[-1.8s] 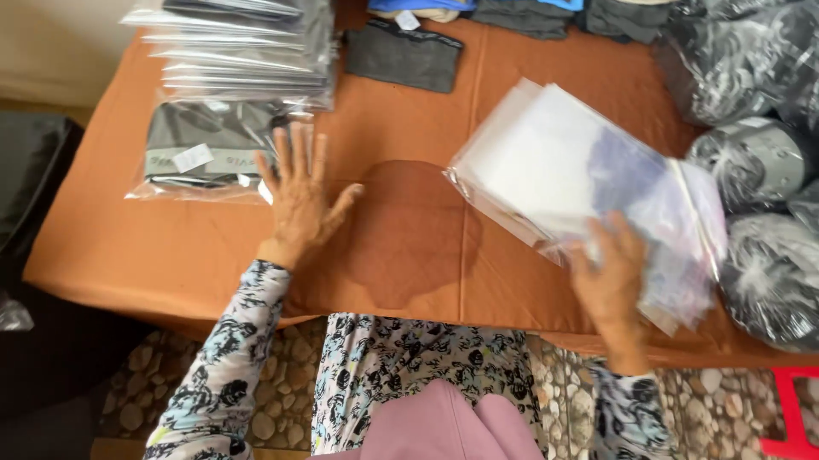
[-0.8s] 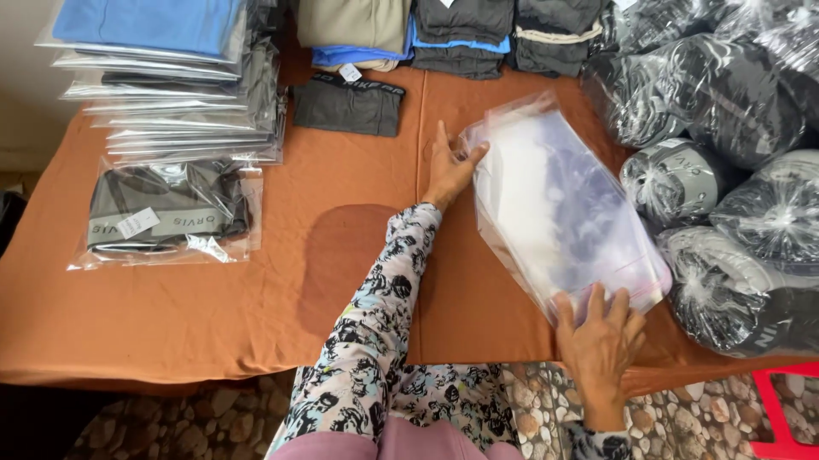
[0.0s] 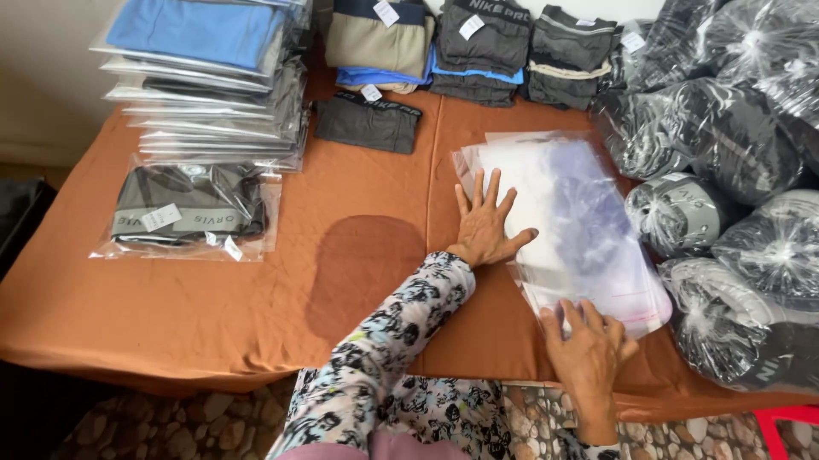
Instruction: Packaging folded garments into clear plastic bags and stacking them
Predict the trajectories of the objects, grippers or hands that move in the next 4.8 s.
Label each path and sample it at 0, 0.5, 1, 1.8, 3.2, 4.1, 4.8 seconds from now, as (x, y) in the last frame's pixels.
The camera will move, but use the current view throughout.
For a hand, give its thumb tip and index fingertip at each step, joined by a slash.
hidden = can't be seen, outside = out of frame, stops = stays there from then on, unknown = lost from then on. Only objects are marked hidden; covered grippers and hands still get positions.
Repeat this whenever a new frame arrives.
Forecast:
stack of clear plastic bags: (569, 230) (547, 242) stops
clear plastic bag: hidden (545, 240) (404, 317) (357, 323) (383, 303) (339, 304) (340, 300)
clear plastic bag: hidden hidden (380, 332) (239, 371) (447, 251) (413, 257) (404, 292)
left hand: (534, 233)/(512, 189) (457, 281)/(461, 279) (348, 289)/(330, 269) (285, 303)/(287, 316) (283, 321)/(285, 330) (233, 324)/(230, 325) (224, 324)/(224, 331)
right hand: (545, 314)/(563, 304) (581, 286)/(576, 280) (405, 438)/(417, 444) (475, 368)/(471, 356) (601, 254)/(595, 249) (512, 293)/(512, 269) (492, 256)/(493, 228)

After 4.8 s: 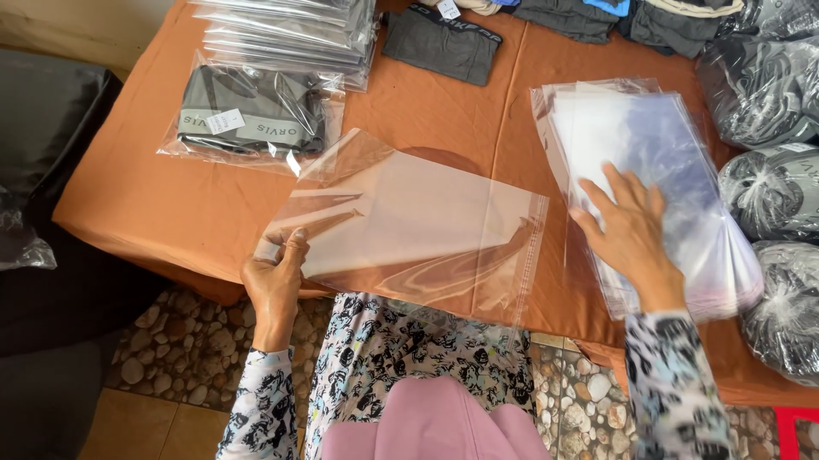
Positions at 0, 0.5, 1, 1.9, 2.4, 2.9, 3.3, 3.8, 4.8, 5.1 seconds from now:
stack of clear plastic bags: (653, 202) (655, 198) (633, 210) stops
clear plastic bag: (412, 230) (403, 230) (397, 231) (395, 256) (398, 249) (376, 247) (389, 240) (394, 225) (367, 224) (384, 239)
dark grey folded Nike Pro underwear: (440, 46) (440, 46) (440, 46) (440, 46) (440, 46) (440, 46) (440, 46) (440, 46) (431, 57) (460, 110)
left hand: (301, 233)/(300, 240) (296, 229)/(297, 238) (288, 252)/(298, 237) (277, 221)/(277, 216) (269, 205)/(257, 199) (462, 317)/(446, 298) (413, 277)/(414, 276) (450, 292)/(427, 247) (441, 291)/(419, 246) (450, 298)/(428, 242)
right hand: (578, 211)/(583, 182) (576, 161)/(572, 143) (482, 278)/(511, 249) (517, 283)/(516, 262) (500, 289)/(492, 282) (472, 302)/(467, 294) (492, 296)/(491, 290) (528, 215)/(541, 212) (473, 85)/(473, 84) (508, 130)/(519, 123)

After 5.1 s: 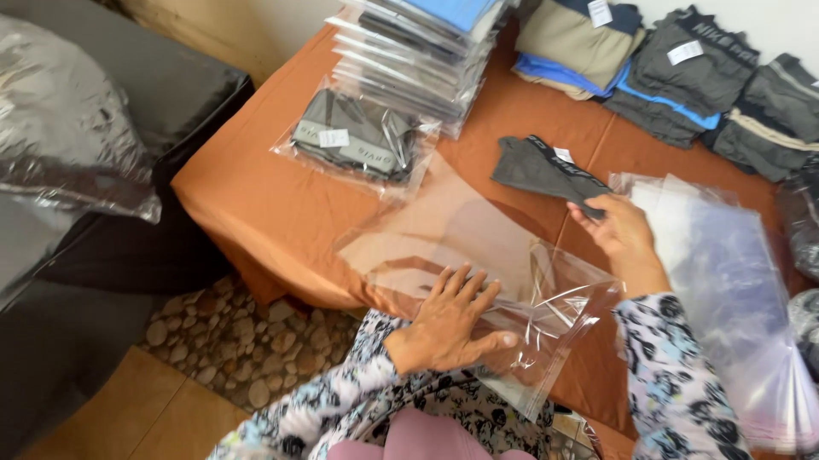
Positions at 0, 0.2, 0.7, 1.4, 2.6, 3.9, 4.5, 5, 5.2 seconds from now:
dark grey folded Nike Pro underwear: (550, 174) (552, 193) (560, 225) (513, 335) (516, 333) (502, 332) (488, 325) (511, 338) (549, 359)
left hand: (511, 345)/(495, 286) (549, 278)/(547, 286) (510, 189)/(517, 202) (472, 322)/(463, 332) (456, 328)/(453, 329) (463, 336)/(461, 331) (459, 327)/(464, 333) (497, 339)/(501, 334) (506, 328)/(499, 336)
right hand: (587, 201)/(599, 196) (603, 212)/(618, 206) (611, 240)/(620, 222) (557, 299)/(553, 275) (523, 378)/(494, 394) (508, 306)/(544, 271) (474, 360)/(483, 315) (516, 380)/(524, 325) (554, 384)/(559, 330)

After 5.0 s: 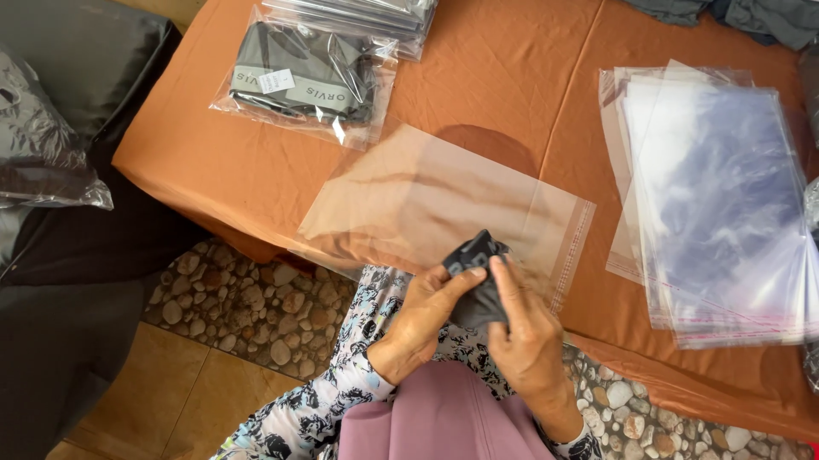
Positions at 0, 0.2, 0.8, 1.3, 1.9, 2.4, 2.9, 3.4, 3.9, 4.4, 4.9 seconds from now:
clear plastic bag: (448, 217) (448, 217) (471, 195) (480, 186) (483, 185) (482, 185) (499, 188) (532, 171) (529, 165) (513, 163) (510, 160)
dark grey folded Nike Pro underwear: (477, 279) (523, 293) (612, 312) (628, 318) (629, 320) (646, 316) (568, 283) (548, 268) (526, 245) (525, 250) (524, 251)
left hand: (477, 278)/(483, 271) (479, 266)/(478, 275) (471, 218)/(467, 162) (531, 303)/(505, 274) (504, 273)/(497, 282) (504, 282)/(502, 278) (509, 277)/(522, 262) (510, 273)/(544, 240) (501, 261)/(534, 225) (487, 264)/(520, 223) (485, 276)/(518, 236)
right hand: (503, 316)/(502, 260) (545, 315)/(545, 258) (625, 329)/(645, 290) (638, 336)/(652, 300) (637, 341)/(655, 303) (654, 338)/(672, 300) (575, 291)/(593, 248) (570, 291)/(564, 230) (545, 263)/(542, 210) (534, 251)/(540, 212) (552, 246)/(562, 218)

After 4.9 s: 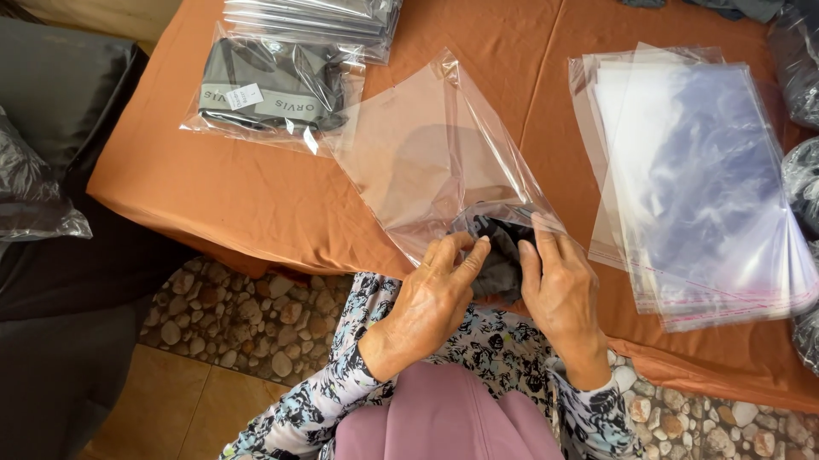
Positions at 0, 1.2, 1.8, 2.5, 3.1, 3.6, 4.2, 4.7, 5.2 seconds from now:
clear plastic bag: (450, 169) (447, 174) (445, 171) (448, 183) (447, 179) (447, 183) stops
dark grey folded Nike Pro underwear: (499, 249) (497, 251) (491, 246) (469, 248) (461, 239) (460, 246) (456, 250) (463, 250) (462, 247)
left hand: (460, 279)/(488, 236) (449, 284)/(472, 253) (451, 288)/(485, 247) (442, 306)/(449, 273) (434, 310)/(410, 257) (432, 305)/(406, 253) (416, 299)/(400, 255) (411, 305)/(404, 262) (426, 323)/(381, 265)
right hand: (525, 242)/(533, 212) (496, 258)/(490, 218) (446, 305)/(437, 267) (447, 295)/(434, 246) (490, 271)/(473, 243) (437, 286)/(438, 277) (505, 273)/(524, 267) (527, 259)/(539, 247) (441, 312)/(431, 270)

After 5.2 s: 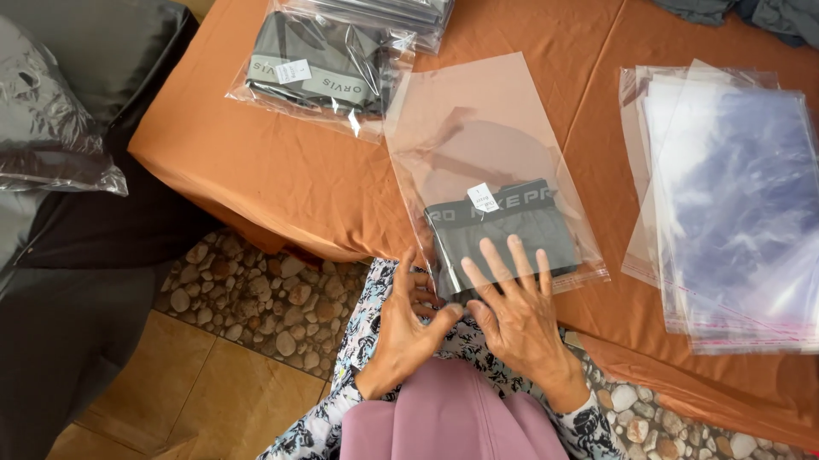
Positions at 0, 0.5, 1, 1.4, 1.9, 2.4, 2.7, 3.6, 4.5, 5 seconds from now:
clear plastic bag: (489, 179) (484, 174) (467, 174) (481, 182) (513, 214) (510, 217) (510, 223) (507, 224) (504, 234) (506, 240)
dark grey folded Nike Pro underwear: (499, 240) (491, 213) (453, 161) (452, 163) (496, 197) (494, 192) (487, 182) (484, 167) stops
left hand: (456, 312)/(413, 250) (466, 316)/(436, 254) (466, 321)/(435, 259) (467, 329)/(442, 258) (484, 313)/(499, 317) (491, 339)/(504, 340) (497, 343)/(508, 341) (506, 342)/(506, 354) (518, 360)/(522, 364) (431, 183)/(439, 157)
right hand: (471, 302)/(465, 260) (475, 263)/(465, 217) (442, 208)/(425, 168) (471, 252)/(465, 213) (515, 302)/(516, 252) (482, 270)/(477, 246) (469, 257)/(456, 211) (463, 253)/(450, 216) (459, 264)/(445, 222) (449, 265)/(437, 225)

